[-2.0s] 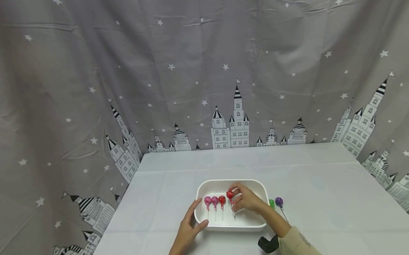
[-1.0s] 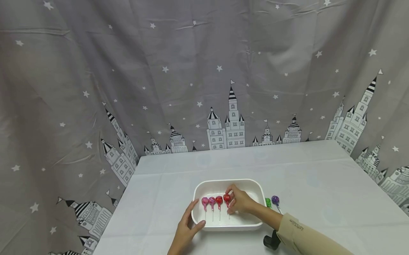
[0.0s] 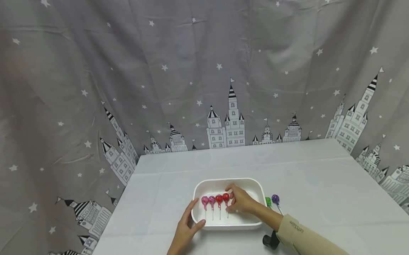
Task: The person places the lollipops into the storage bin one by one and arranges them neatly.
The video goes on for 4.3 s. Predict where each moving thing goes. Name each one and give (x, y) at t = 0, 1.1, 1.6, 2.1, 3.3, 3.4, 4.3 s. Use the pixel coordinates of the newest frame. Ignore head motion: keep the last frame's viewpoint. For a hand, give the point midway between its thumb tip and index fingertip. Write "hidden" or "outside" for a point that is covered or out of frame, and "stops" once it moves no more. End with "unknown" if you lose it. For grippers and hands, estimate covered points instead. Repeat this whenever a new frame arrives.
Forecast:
purple lollipop: (276, 200) (276, 200) (276, 200) (276, 200) (276, 200) (276, 200) (278, 189)
right hand: (218, 200) (253, 174) (272, 182) (272, 197) (269, 202) (269, 202) (270, 190)

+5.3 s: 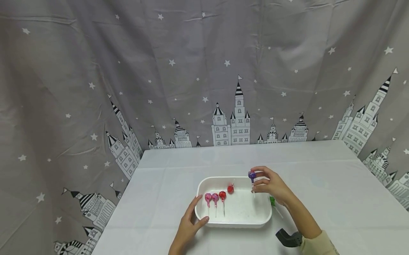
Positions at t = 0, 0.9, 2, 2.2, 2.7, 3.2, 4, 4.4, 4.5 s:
purple lollipop: (252, 176) (237, 193) (235, 197) stops
right hand: (244, 179) (230, 195) (232, 200) (232, 200) (232, 201) (236, 190) (269, 187) (266, 201) (266, 202)

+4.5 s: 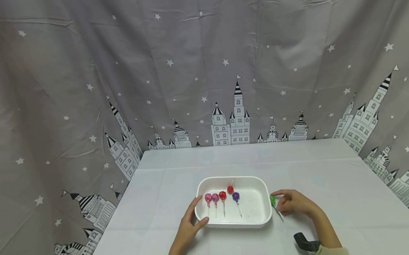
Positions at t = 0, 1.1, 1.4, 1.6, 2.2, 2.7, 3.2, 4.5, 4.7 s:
green lollipop: (273, 202) (278, 191) (277, 183) (273, 177) (250, 179) (244, 186) (242, 190) (243, 196) (243, 197)
right hand: (266, 202) (270, 192) (268, 184) (264, 178) (242, 180) (236, 187) (234, 192) (235, 198) (235, 198)

